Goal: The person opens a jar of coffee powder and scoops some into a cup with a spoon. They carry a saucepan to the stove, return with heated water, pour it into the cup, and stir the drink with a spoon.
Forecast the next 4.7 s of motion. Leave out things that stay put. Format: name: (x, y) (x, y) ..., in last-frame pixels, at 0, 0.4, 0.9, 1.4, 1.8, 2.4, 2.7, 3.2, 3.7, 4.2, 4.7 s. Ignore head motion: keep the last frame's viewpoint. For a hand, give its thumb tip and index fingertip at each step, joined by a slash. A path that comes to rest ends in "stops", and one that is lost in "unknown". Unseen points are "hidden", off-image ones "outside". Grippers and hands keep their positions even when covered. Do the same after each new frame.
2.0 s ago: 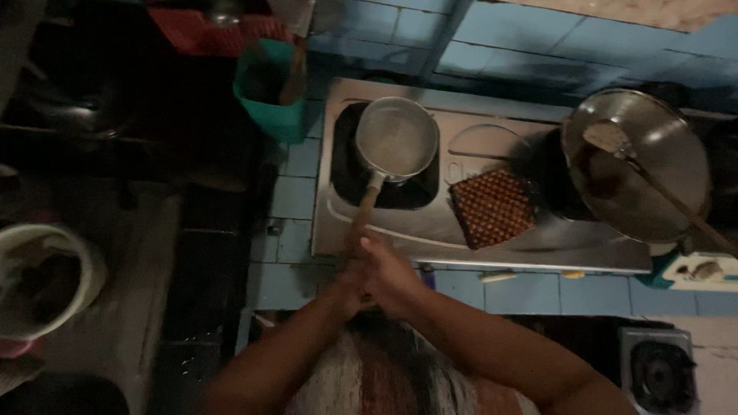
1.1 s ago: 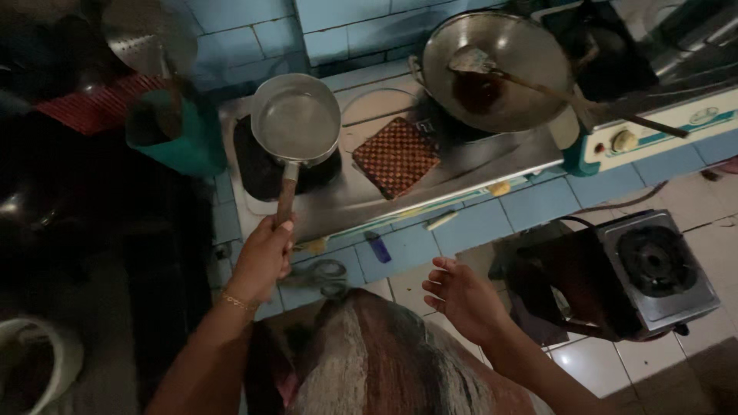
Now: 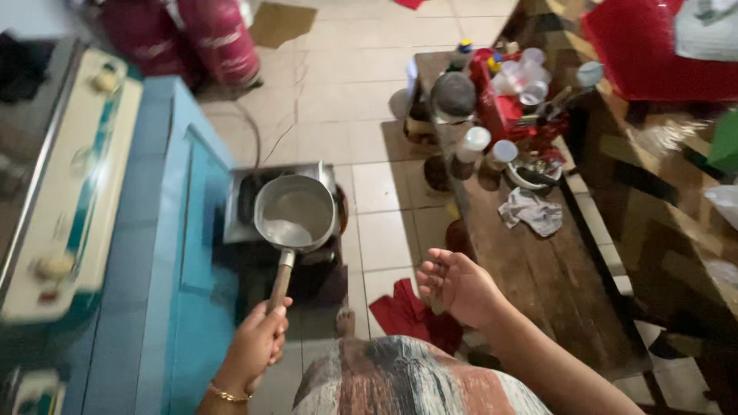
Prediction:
metal saucepan with wooden handle: (294, 218) (393, 135) (421, 68) (413, 1) outside outside outside outside outside outside outside
left hand: (279, 309)/(291, 306) (369, 195)/(375, 200) (397, 121)/(402, 129) (386, 38)/(391, 48) outside outside outside outside outside outside outside
right hand: (452, 251)/(434, 253) (547, 208)/(531, 204) (527, 112)/(514, 113) (510, 35)/(498, 34) outside outside outside outside outside outside outside

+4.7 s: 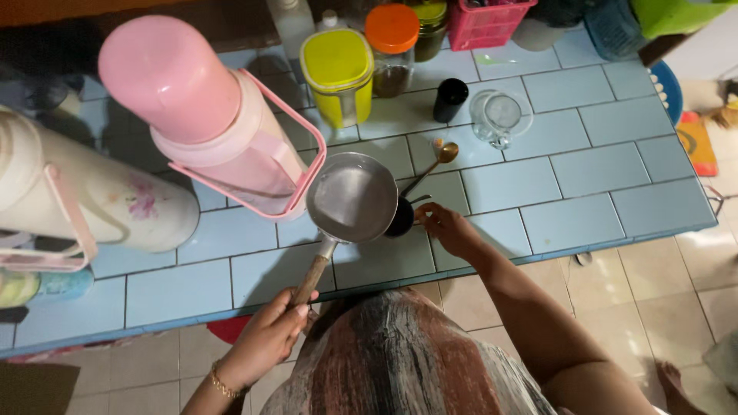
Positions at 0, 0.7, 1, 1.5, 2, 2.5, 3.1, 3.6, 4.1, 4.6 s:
metal saucepan with wooden handle: (349, 203) (360, 192) (356, 189) (358, 188) (366, 187) (370, 189) (373, 188) (375, 188) stops
small silver teaspoon: (417, 199) (417, 199) (417, 199) (424, 217) stops
left hand: (304, 309)/(317, 299) (318, 291)/(327, 287) (317, 289)/(324, 283) (322, 284)/(320, 284) (331, 282)/(321, 283) (331, 283)/(321, 279) (331, 285)/(320, 277) (333, 285)/(321, 275) stops
right hand: (423, 220)/(419, 214) (436, 228)/(434, 217) (441, 220)/(443, 199) (434, 218)/(429, 209) stops

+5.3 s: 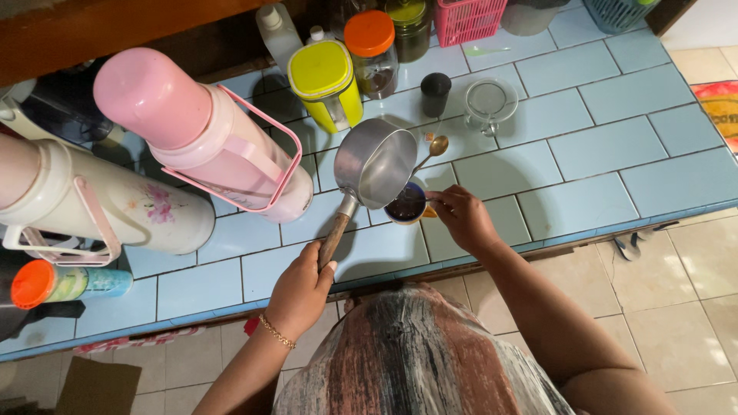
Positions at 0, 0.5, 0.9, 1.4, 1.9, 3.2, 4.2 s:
metal saucepan with wooden handle: (374, 168) (376, 167) (376, 167) (374, 170) (374, 171) (333, 175) (338, 167)
small silver teaspoon: (422, 201) (422, 200) (422, 200) (425, 200) (424, 198) (403, 200) (407, 203)
left hand: (333, 264)/(322, 248) (334, 264)/(323, 247) (333, 265)/(322, 248) (335, 265)/(329, 254) (334, 268)/(325, 252) (324, 257)/(338, 252) (325, 245)/(337, 241)
right hand: (436, 204)/(428, 194) (435, 203)/(428, 193) (434, 202)/(427, 192) (433, 203)/(428, 195) (433, 203)/(430, 195) (410, 202)/(411, 198) (416, 208)/(414, 203)

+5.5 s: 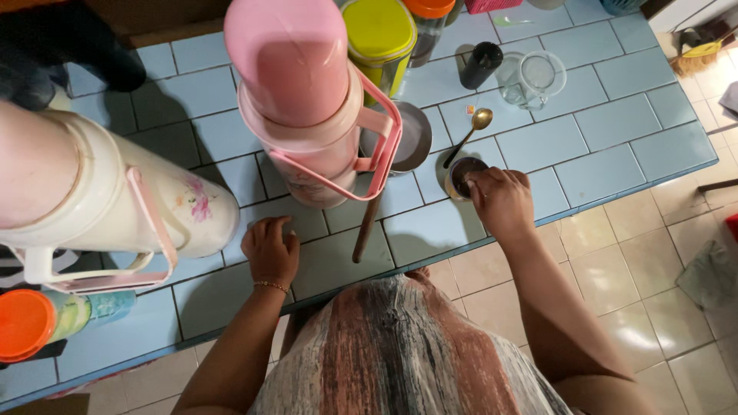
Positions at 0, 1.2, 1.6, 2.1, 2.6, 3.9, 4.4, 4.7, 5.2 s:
left hand: (291, 235)/(287, 220) (365, 234)/(346, 217) (401, 230)/(389, 210) stops

